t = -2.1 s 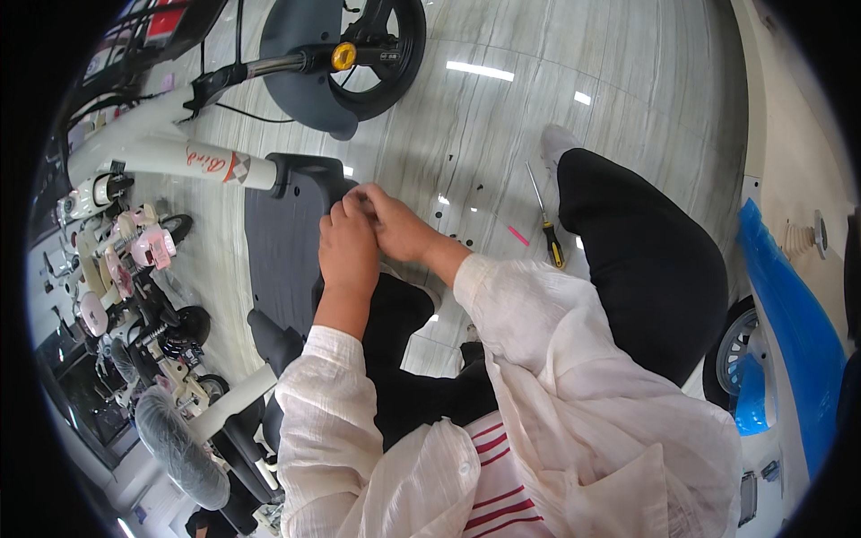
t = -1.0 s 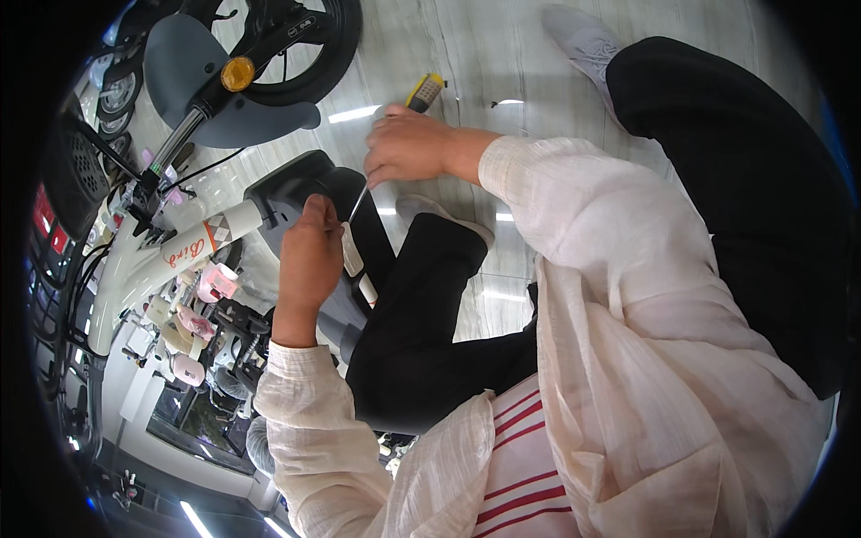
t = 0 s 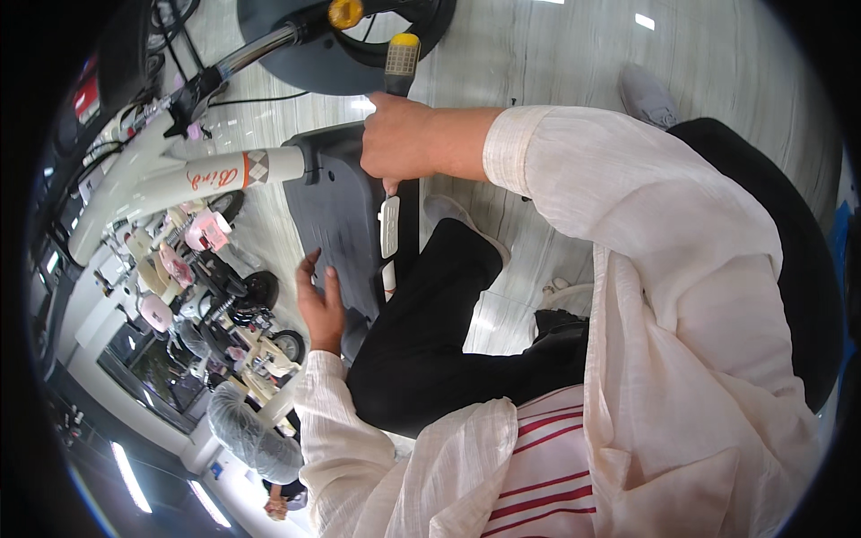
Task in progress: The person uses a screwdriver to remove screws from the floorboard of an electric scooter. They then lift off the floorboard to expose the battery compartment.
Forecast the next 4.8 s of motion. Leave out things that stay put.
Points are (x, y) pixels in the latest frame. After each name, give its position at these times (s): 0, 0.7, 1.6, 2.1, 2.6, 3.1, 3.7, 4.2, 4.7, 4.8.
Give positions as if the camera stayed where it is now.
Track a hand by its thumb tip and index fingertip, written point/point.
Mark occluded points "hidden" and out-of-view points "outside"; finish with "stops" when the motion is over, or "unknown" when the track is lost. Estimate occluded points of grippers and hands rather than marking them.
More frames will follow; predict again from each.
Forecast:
yellow and black screwdriver: (398, 105) (342, 178) (310, 190) (302, 185) (512, 117) (615, 181) (616, 162) (515, 229) stops
small cream plastic trim plate: (390, 226) (378, 243) (387, 231) (389, 208) hidden hidden hidden hidden hidden hidden
left hand: (330, 270)/(315, 255) (393, 281)/(338, 263) (390, 283)/(336, 263) (388, 283)/(335, 263) (390, 282)/(338, 265) (345, 307)/(330, 281) (394, 360)/(382, 324) (410, 384)/(386, 340) (422, 399)/(398, 356) (440, 413)/(412, 370)
right hand: (393, 189)/(403, 164) (406, 203)/(428, 167) (407, 168)/(408, 119) (406, 164)/(401, 117) (527, 125)/(549, 111) (604, 179)/(609, 175) (622, 153)/(625, 146) (434, 120)/(410, 104) (490, 140)/(473, 113) (514, 159)/(493, 132)

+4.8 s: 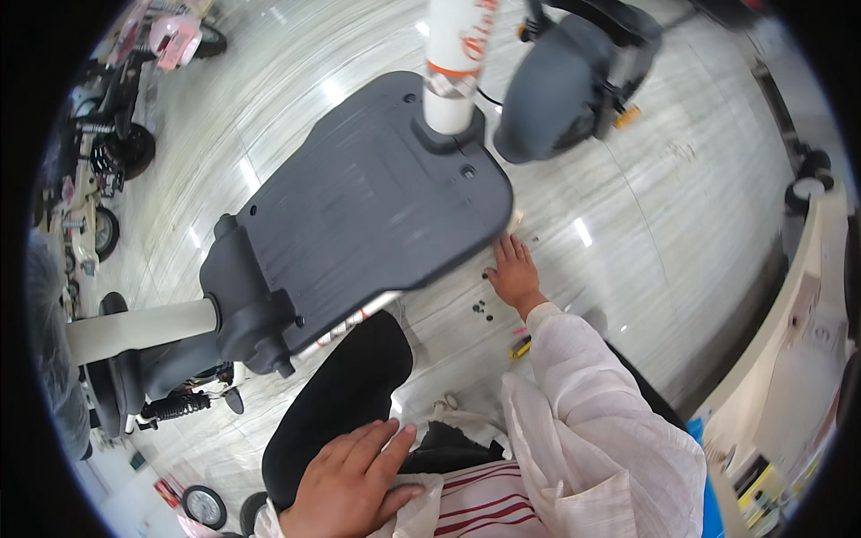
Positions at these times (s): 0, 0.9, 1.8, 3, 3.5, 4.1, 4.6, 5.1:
yellow and black screwdriver: (522, 348) (555, 380) outside outside (590, 533) outside outside outside
left hand: (419, 488)/(415, 432) (423, 452)/(408, 418) (476, 282)/(475, 258) (472, 272)/(460, 236) (462, 267)/(455, 242) (242, 300)/(255, 273) (244, 295)/(257, 283) (222, 340)/(234, 325)
right hand: (492, 271)/(498, 240) (517, 339)/(530, 331) (543, 419)/(546, 388) (529, 409)/(533, 376) (543, 380)/(529, 386) (572, 370)/(556, 350) (576, 371)/(560, 352) (590, 380)/(571, 360)

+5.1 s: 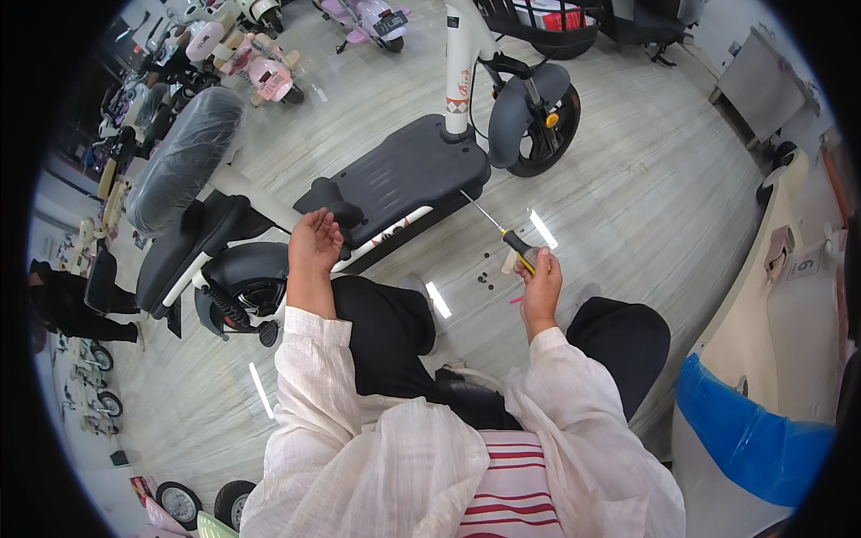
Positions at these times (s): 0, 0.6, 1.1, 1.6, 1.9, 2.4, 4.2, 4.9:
left hand: (316, 212)/(326, 209) (321, 211)/(333, 210) (326, 209)/(337, 210) (316, 207)/(327, 210) (349, 218)/(354, 222) (328, 225)/(334, 228) (323, 224)/(335, 223) (376, 215)/(386, 215)
right hand: (545, 249)/(534, 248) (523, 255)/(531, 254) (532, 254)/(540, 251) (514, 253)/(518, 247) (545, 250)/(545, 247) (547, 237)/(545, 238) (530, 259)/(537, 255) (524, 259)/(528, 261)

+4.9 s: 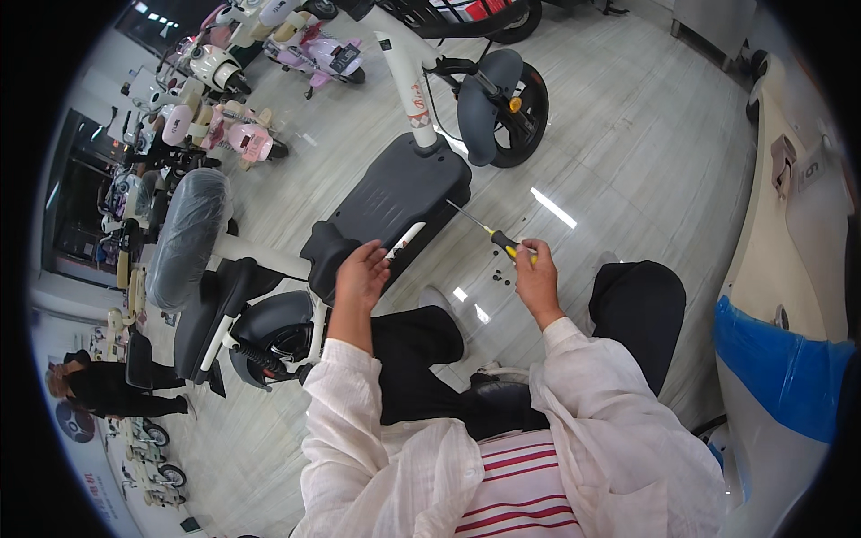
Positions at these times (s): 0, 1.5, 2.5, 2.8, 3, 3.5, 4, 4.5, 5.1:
yellow and black screwdriver: (492, 234) (506, 246) (554, 146) (558, 149) (553, 149) (540, 145) (531, 141) (520, 137) (517, 142)
left hand: (369, 245)/(380, 243) (439, 209)/(445, 203) (471, 237)/(480, 237) (503, 302)/(505, 306) (500, 300)/(503, 304) (398, 211)/(413, 227) (390, 210)/(400, 226) (395, 219)/(401, 223) (416, 181)/(402, 183)
right hand: (518, 249)/(525, 249) (533, 277)/(536, 256) (588, 185)/(590, 166) (592, 187)/(595, 169) (587, 187)/(591, 169) (572, 183)/(575, 165) (556, 179)/(561, 162) (545, 175)/(550, 157) (546, 175)/(553, 157)

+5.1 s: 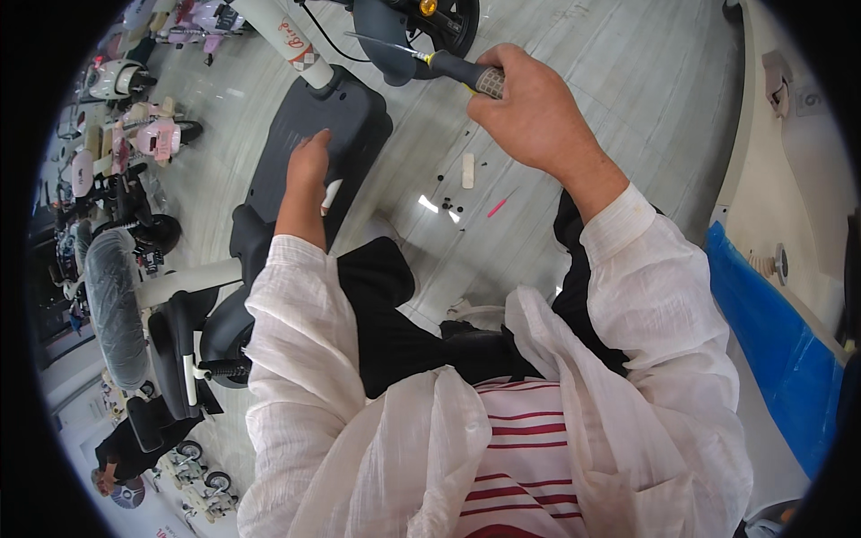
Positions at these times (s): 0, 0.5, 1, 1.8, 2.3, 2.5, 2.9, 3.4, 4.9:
yellow and black screwdriver: (432, 61) (478, 122) (512, 214) (527, 209) (480, 299) (430, 328) (326, 410) (252, 439) (236, 381)
thin pink-handled tool: (498, 207) (498, 207) (498, 207) (475, 275) (461, 316) hidden hidden hidden hidden
left hand: (325, 130)/(314, 133) (290, 138)/(306, 125) (239, 241)/(262, 217) (288, 281)/(315, 278) (346, 397)/(361, 375) (369, 382)/(369, 343) (305, 425)/(287, 377) (263, 436)/(267, 421) (163, 393)/(173, 398)
right hand: (483, 102)/(492, 72) (493, 136)/(516, 130) (506, 232)/(510, 236) (513, 215)/(517, 218) (466, 303)/(467, 298) (414, 343)/(415, 337) (317, 421)/(321, 403) (269, 450)/(248, 434) (239, 391)/(237, 385)

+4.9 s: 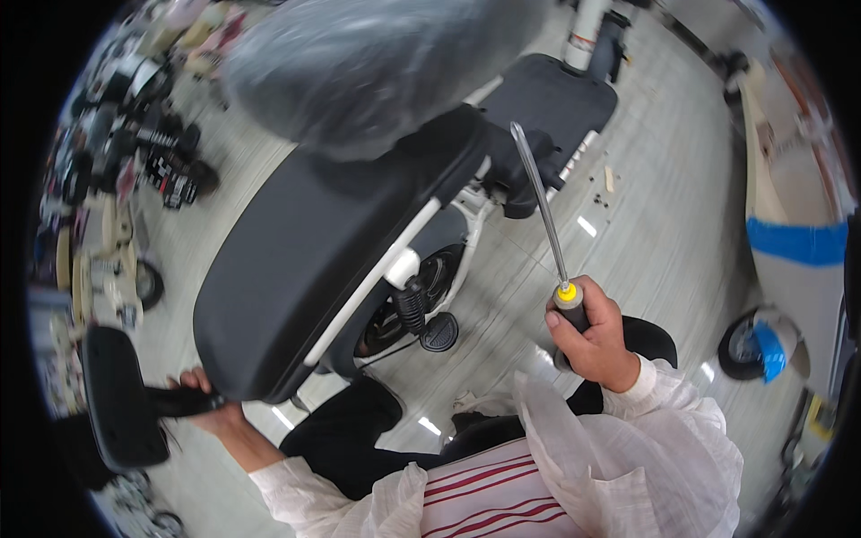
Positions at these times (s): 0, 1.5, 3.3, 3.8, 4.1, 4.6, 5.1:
yellow and black screwdriver: (566, 289) (518, 379) hidden (126, 518) (115, 497) (130, 512) (141, 516)
thin pink-handled tool: hidden hidden hidden (236, 113) (249, 107) (272, 98) (295, 90)
left hand: (171, 376)/(194, 391) (178, 343)/(197, 378) unknown
right hand: (548, 317)/(556, 301) (495, 365)/(478, 380) unknown

